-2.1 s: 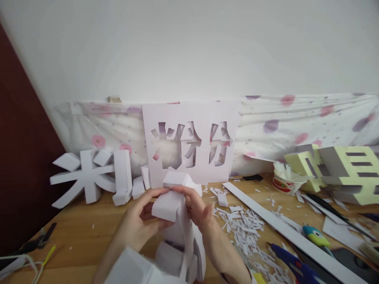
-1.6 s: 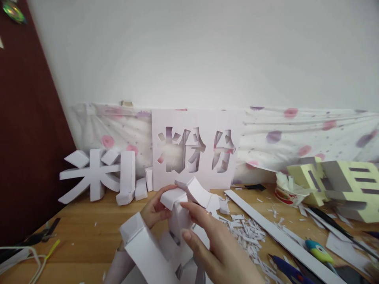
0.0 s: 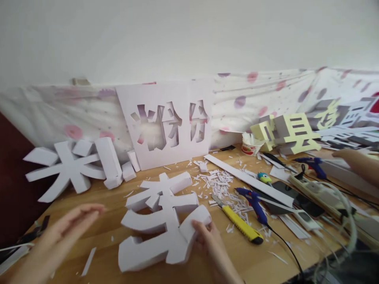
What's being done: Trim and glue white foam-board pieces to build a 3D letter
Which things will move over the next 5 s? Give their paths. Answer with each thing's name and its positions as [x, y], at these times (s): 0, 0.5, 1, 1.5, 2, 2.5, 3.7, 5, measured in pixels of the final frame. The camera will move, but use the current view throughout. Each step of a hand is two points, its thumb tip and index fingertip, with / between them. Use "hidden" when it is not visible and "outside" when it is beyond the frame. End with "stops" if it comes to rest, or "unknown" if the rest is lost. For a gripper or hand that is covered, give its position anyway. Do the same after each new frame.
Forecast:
yellow utility knife: [238, 221] [232, 216] [229, 230] [216, 247] [217, 248] [219, 244] [219, 245] [247, 242]
left hand: [93, 210]/[99, 210] [196, 258]/[190, 234] [175, 255]/[188, 244] [197, 257]/[194, 232] [197, 257]/[194, 232] [193, 257]/[194, 235] [189, 264]/[195, 232] [191, 236]/[194, 221]

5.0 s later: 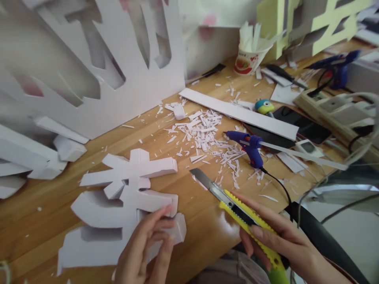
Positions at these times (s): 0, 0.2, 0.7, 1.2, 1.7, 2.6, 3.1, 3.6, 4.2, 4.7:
white foam-board 3D character 粉: [127, 209] [127, 209] [127, 209] [127, 209] [127, 209] [123, 218] [132, 238] [111, 262] [121, 224] [52, 257]
yellow utility knife: [244, 217] [242, 263] [249, 224] [235, 198] [235, 198] [235, 198] [235, 198] [235, 198] [235, 198] [223, 175]
small white foam-board offcut: hidden [186, 213] [148, 264] [203, 195] [239, 149] [230, 128] stops
left hand: [166, 230]/[167, 208] [190, 234]/[188, 204] outside unknown
right hand: [248, 221]/[225, 193] [253, 274]/[225, 229] [248, 237]/[233, 201] outside/[199, 254] [247, 176]/[237, 164] [174, 241]/[173, 218] [146, 283]/[198, 171] unknown

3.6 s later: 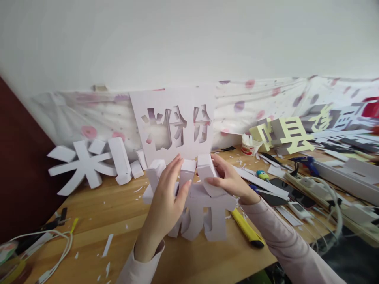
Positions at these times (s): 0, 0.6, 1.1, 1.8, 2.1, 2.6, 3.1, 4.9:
white foam-board 3D character 粉: [192, 197] [188, 195] [164, 196] [163, 214] [165, 210] [168, 219] [170, 216] [172, 215]
yellow utility knife: [245, 225] [245, 225] [236, 209] hidden hidden hidden [222, 269] [211, 268]
left hand: [186, 180]/[185, 161] [192, 184]/[191, 172] [181, 198]/[184, 178] [187, 253]/[190, 225] [183, 234]/[188, 219] [196, 229]/[196, 216] [198, 228]/[195, 215] [199, 231]/[197, 217]
right hand: [204, 180]/[200, 159] [231, 175]/[221, 173] [234, 212]/[235, 210] outside/[203, 257] outside/[201, 253] [232, 278]/[210, 238] outside/[207, 242] outside/[203, 235]

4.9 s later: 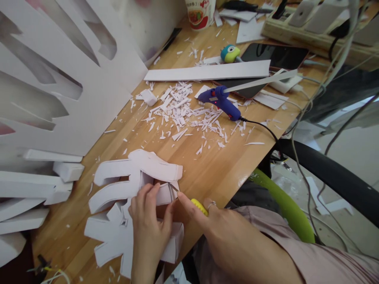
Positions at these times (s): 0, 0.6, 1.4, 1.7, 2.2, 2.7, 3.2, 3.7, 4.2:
white foam-board 3D character 粉: [131, 205] [132, 205] [135, 204] [134, 204] [133, 202] [133, 201] [135, 201] [135, 205] [139, 208]
yellow utility knife: [200, 207] [202, 204] [203, 197] [199, 194] [202, 194] [201, 191] [199, 191] [224, 190] [227, 195]
right hand: [217, 237]/[178, 196] [220, 224]/[180, 194] [221, 214]/[182, 190] [213, 212]/[179, 188] [217, 207]/[182, 188] [214, 204]/[182, 187] [208, 204]/[183, 186] [244, 201]/[206, 183] [246, 214]/[205, 192]

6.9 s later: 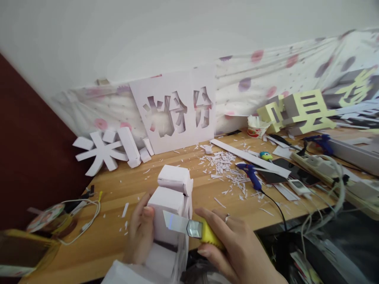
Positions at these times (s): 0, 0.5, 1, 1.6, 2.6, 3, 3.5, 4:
white foam-board 3D character 粉: [166, 233] [158, 229] [168, 221] [173, 225] [181, 232] stops
yellow utility knife: [207, 234] [208, 226] [200, 217] [214, 219] [220, 219] [223, 216] [229, 216] [228, 208]
left hand: [150, 199]/[159, 195] [152, 210]/[148, 190] [159, 206]/[159, 190] [167, 210]/[165, 192] [178, 228]/[174, 199] [179, 228]/[177, 198] [180, 228]/[177, 198] [177, 233]/[178, 199]
right hand: [201, 249]/[195, 214] [198, 240]/[195, 213] [192, 229]/[190, 208] [206, 226]/[201, 214] [212, 230]/[206, 211] [216, 226]/[209, 209] [224, 225]/[216, 210] [225, 225]/[215, 204]

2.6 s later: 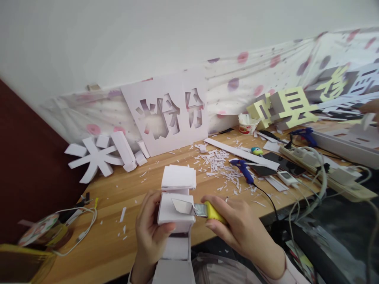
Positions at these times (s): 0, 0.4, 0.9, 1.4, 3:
white foam-board 3D character 粉: [176, 226] [177, 225] [177, 226] [177, 226] [181, 216]
yellow utility knife: [213, 212] [215, 209] [222, 209] [220, 201] [212, 203]
left hand: [172, 223]/[169, 197] [173, 222]/[171, 196] [175, 223]/[172, 195] [172, 227]/[172, 197] [186, 220]/[164, 198]
right hand: [205, 222]/[201, 206] [208, 218]/[203, 204] [215, 217]/[210, 205] [216, 216]/[208, 199] [211, 207]/[211, 209]

